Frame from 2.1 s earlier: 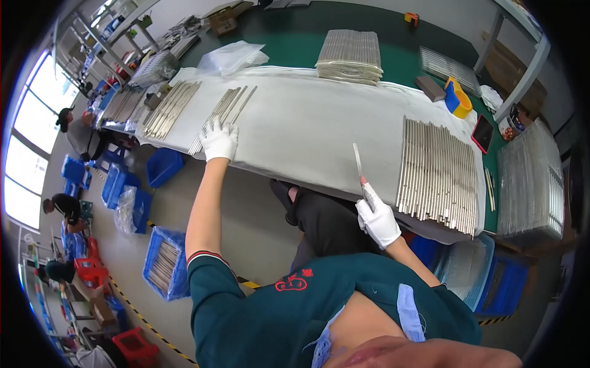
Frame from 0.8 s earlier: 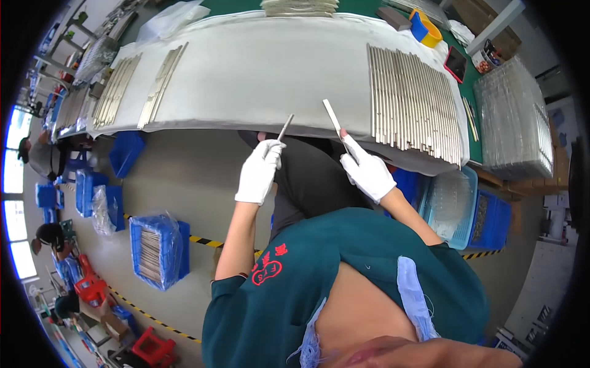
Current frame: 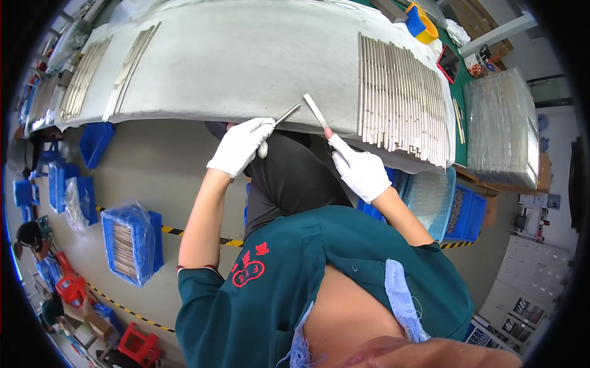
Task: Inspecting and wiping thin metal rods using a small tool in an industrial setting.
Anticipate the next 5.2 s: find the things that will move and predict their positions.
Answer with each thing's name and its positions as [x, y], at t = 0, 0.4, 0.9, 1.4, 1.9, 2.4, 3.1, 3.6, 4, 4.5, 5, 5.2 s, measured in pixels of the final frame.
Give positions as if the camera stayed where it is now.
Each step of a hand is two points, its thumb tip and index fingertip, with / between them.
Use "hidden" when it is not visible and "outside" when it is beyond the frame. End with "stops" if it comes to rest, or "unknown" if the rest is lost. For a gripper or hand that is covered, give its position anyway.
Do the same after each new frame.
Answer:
flat metal hand file: [320, 118] [300, 116] [308, 125] [307, 113] [293, 107] [317, 110] [299, 117] [302, 110] [305, 109] [298, 115] [313, 116] [303, 118]
thin metal rod: [249, 140] [251, 138] [247, 140] [248, 139] [249, 138] [249, 141] [250, 144] [246, 147] [247, 148] [249, 146] [276, 159] [281, 159]
left hand: [268, 123]/[272, 126] [271, 126]/[275, 128] [271, 128]/[273, 129] [272, 126]/[276, 130] [267, 125]/[272, 128] [274, 129]/[278, 133] [275, 132]/[277, 130] [275, 133]/[276, 128] [270, 137]/[274, 130] [280, 132]/[281, 131] [288, 133]/[295, 130] [290, 134]/[296, 130]
right hand: [337, 158]/[327, 129] [326, 151]/[309, 125] [328, 161]/[313, 136] [325, 153]/[313, 127] [314, 149]/[299, 123] [329, 151]/[321, 125] [324, 155]/[306, 130] [322, 151]/[308, 126] [328, 154]/[316, 129] [323, 156]/[303, 128] [327, 161]/[320, 129] [320, 161]/[311, 127]

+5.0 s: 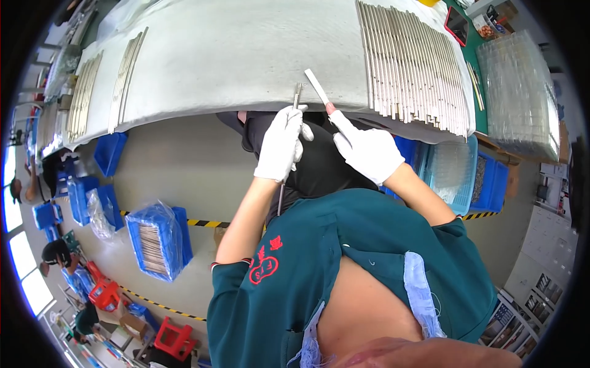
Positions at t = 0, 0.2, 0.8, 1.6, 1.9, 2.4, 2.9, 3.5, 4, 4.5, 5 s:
flat metal hand file: [321, 93] [310, 97] [296, 84] [307, 84] [299, 78] [304, 80] [295, 62] [292, 82] [308, 84] [317, 79] [314, 77]
thin metal rod: [289, 143] [294, 141] [295, 147] [294, 144] [293, 144] [286, 141] [368, 73] [432, 87] hidden hidden hidden
thin metal rod: hidden hidden hidden hidden hidden hidden hidden hidden hidden [142, 68] [154, 66]
left hand: [297, 114]/[305, 110] [300, 115]/[306, 110] [297, 115]/[302, 109] [298, 115]/[306, 114] [296, 115]/[305, 114] [291, 115]/[299, 112] [378, 106]/[403, 104] [433, 100]/[447, 95] [329, 24]/outside [156, 70]/[150, 69] [156, 57]/[156, 59]
right hand: [342, 138]/[330, 106] [334, 139]/[321, 105] [321, 128]/[304, 95] [326, 132]/[313, 100] [320, 124]/[305, 86] [316, 127]/[310, 90] [311, 117]/[307, 104] [305, 124]/[298, 109] [320, 122]/[312, 98] [332, 117]/[323, 95] [330, 114]/[321, 91]

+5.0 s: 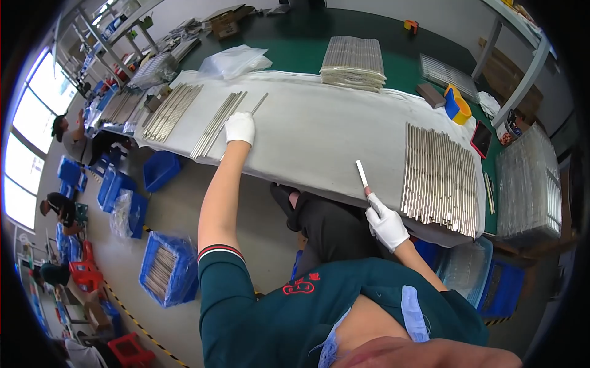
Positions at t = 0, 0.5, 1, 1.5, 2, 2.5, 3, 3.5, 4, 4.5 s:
flat metal hand file: [363, 179] [369, 181] [375, 185] [370, 189] [370, 195] [370, 194] [360, 202] [360, 187] [364, 184] [359, 200]
thin metal rod: [242, 125] [281, 142] [331, 201] [318, 214] [325, 212] [312, 216] stops
left hand: [246, 118]/[245, 119] [294, 136]/[292, 128] [341, 193]/[344, 191] [333, 204]/[337, 201] [334, 200]/[338, 204] [335, 203]/[336, 201] stops
right hand: [369, 211]/[366, 192] [368, 214]/[371, 190] [377, 215]/[378, 193] [374, 226]/[372, 201] [378, 231]/[375, 205] [378, 232]/[374, 208] [377, 234]/[366, 212] [373, 225]/[364, 202] [372, 224]/[363, 203] [372, 232]/[363, 210]

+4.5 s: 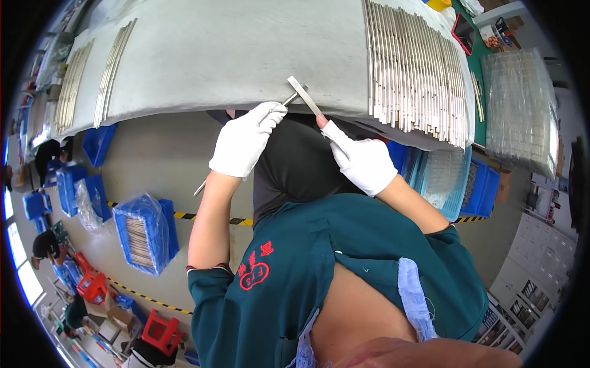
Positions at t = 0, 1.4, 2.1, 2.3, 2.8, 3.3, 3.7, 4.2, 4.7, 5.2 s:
flat metal hand file: [310, 102] [308, 99] [294, 84] [304, 104] [319, 88] [295, 81] [298, 83] [303, 83] [301, 79] [313, 96]
thin metal rod: [251, 135] [255, 131] [261, 130] [262, 131] [284, 145] [292, 148] [293, 149] [293, 149] [292, 149] [281, 148]
left hand: [276, 118]/[279, 110] [276, 113]/[285, 112] [278, 113]/[283, 112] [277, 113]/[282, 112] [289, 116]/[300, 115] [297, 115]/[306, 113] [295, 115]/[305, 113] [296, 115]/[304, 113] [294, 115]/[304, 112] [291, 115]/[302, 111]
right hand: [335, 142]/[317, 116] [334, 140]/[314, 114] [327, 134]/[308, 106] [333, 143]/[312, 116] [330, 141]/[324, 104] [317, 134]/[304, 96] [323, 138]/[308, 101] [324, 135]/[313, 98] [321, 135]/[310, 98] [334, 145]/[321, 113]

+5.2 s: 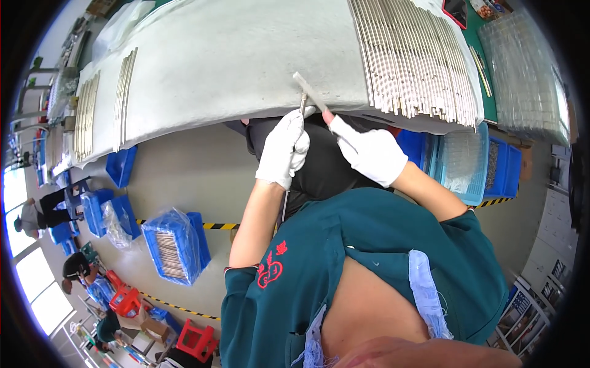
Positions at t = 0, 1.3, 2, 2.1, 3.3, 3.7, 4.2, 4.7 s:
flat metal hand file: [315, 98] [290, 70] [294, 93] [296, 90] [313, 79] [311, 79] [331, 90] [315, 104]
thin metal rod: [293, 152] [369, 79] [435, 78] [434, 74] hidden hidden hidden hidden
thin metal rod: hidden hidden hidden hidden [147, 85] [188, 72] [271, 134] [260, 142]
left hand: [297, 119]/[308, 113] [388, 112]/[413, 104] [437, 90]/[450, 91] [434, 86]/[450, 85] [147, 73]/[143, 72] [191, 70]/[190, 65] [277, 130]/[282, 128] [275, 133]/[275, 115]
right hand: [344, 142]/[325, 113] [319, 131]/[315, 119] [318, 130]/[319, 132] [321, 131]/[316, 126] [336, 122]/[325, 93] [331, 120]/[322, 90] [352, 141]/[350, 132] [348, 140]/[328, 114]

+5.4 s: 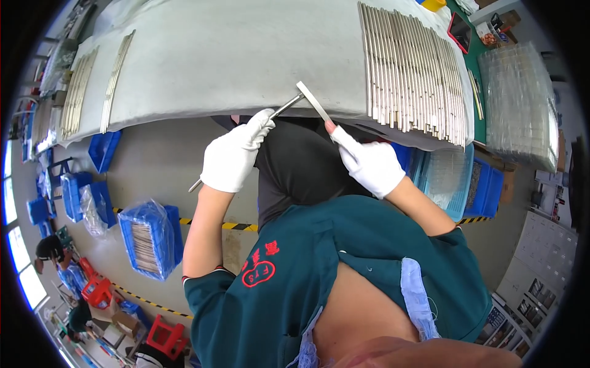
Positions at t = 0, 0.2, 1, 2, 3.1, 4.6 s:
flat metal hand file: [318, 108] [314, 88] [313, 87] [302, 85] [305, 98] [303, 89]
thin metal rod: [245, 137] [248, 135] [246, 134] [250, 131] [257, 132] [294, 153]
left hand: [256, 137]/[267, 113] [254, 136]/[267, 112] [262, 132]/[268, 113] [265, 124]/[267, 121] [265, 128]/[266, 123] [299, 140]/[291, 117]
right hand: [346, 146]/[328, 123] [339, 139]/[326, 121] [341, 140]/[335, 129] [332, 132]/[313, 105] [332, 139]/[312, 110] [330, 136]/[313, 103]

